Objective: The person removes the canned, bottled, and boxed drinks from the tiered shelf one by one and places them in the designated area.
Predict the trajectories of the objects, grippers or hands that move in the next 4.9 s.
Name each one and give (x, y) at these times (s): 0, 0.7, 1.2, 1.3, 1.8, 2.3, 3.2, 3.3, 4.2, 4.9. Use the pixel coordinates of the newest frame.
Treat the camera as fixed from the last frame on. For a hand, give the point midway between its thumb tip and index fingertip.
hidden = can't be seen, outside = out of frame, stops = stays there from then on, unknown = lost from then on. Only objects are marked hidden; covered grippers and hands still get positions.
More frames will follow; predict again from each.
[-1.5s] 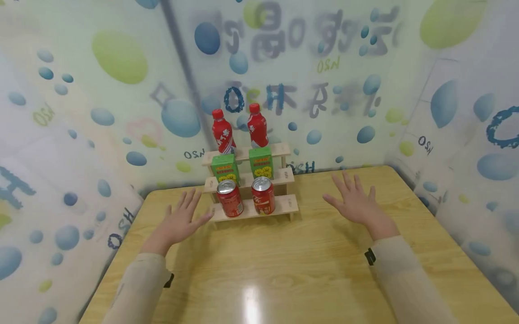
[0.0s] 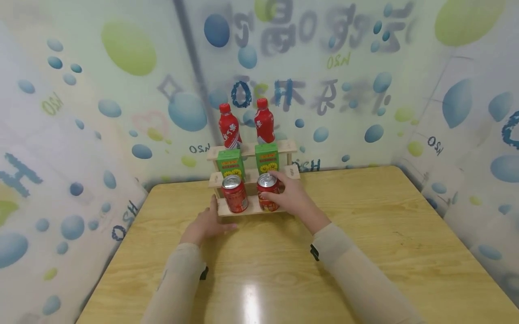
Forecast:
red drink can: (268, 193) (268, 192) (268, 193) (269, 192) (310, 167) (319, 168) (316, 174) stops
left hand: (222, 210) (216, 218) stops
right hand: (260, 183) (260, 182) (261, 184) (263, 185) (305, 158) (314, 158) (311, 163) (312, 164) (310, 154) (263, 158)

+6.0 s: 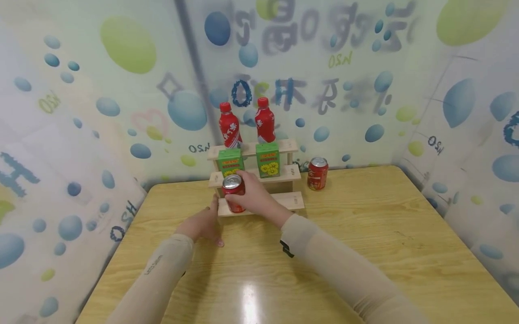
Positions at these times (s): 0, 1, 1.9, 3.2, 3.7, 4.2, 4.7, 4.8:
red drink can: (234, 193) (234, 195) (235, 194) (271, 178) (294, 169) (320, 164) (343, 157) (346, 158)
right hand: (227, 184) (226, 186) (226, 185) (263, 169) (288, 159) (313, 154) (336, 147) (339, 147)

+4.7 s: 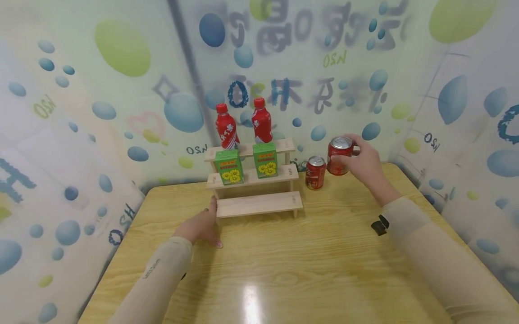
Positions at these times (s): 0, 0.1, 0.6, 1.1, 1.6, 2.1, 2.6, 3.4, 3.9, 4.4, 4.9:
red drink can: (340, 156) (342, 156) (346, 161) (342, 167) stops
right hand: (333, 146) (336, 146) (342, 151) (338, 157) (342, 161) (343, 163) (340, 163) (337, 155) (310, 128) (272, 134) (262, 143)

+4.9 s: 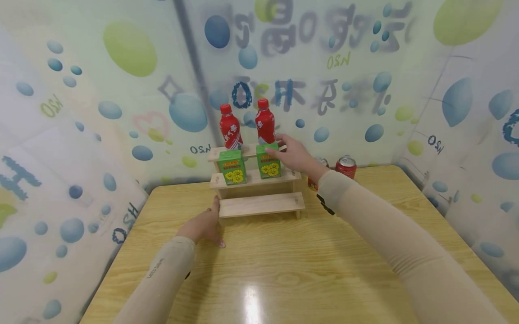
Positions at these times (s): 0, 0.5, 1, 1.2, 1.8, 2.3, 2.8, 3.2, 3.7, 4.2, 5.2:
green drink carton: (268, 160) (268, 160) (269, 160) (269, 160) (286, 153) (318, 139) (359, 132) (379, 147) (374, 169) (376, 174) (376, 174)
right hand: (265, 144) (265, 148) (266, 148) (267, 148) (287, 138) (320, 123) (363, 116) (383, 131) (377, 154) (381, 160) (383, 159)

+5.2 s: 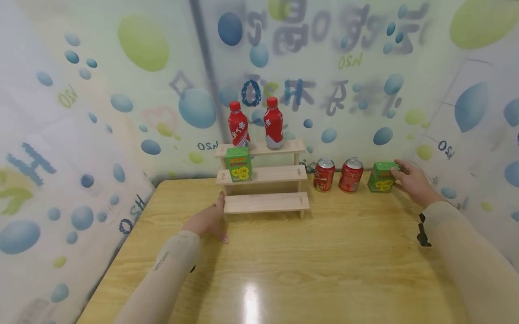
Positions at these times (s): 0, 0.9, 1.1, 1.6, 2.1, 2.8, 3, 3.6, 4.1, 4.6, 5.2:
right hand: (391, 162) (378, 131) (370, 126) (337, 117) (291, 122) (248, 139) (243, 142) (238, 149) (239, 149) (240, 149) (245, 149)

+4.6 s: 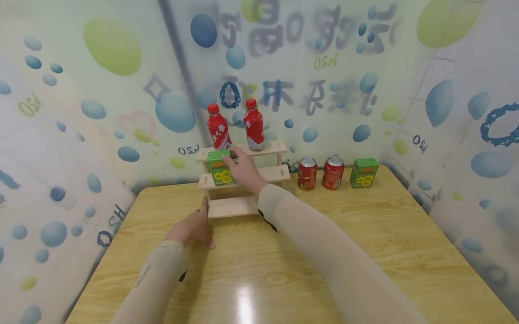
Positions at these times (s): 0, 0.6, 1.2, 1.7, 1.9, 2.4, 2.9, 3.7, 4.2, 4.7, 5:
green drink carton: (221, 167) (225, 167) (241, 164) (259, 160) (271, 159) (310, 163) (315, 191) (315, 196) stops
right hand: (221, 152) (226, 152) (242, 148) (259, 145) (272, 144) (312, 149) (318, 178) (317, 184) stops

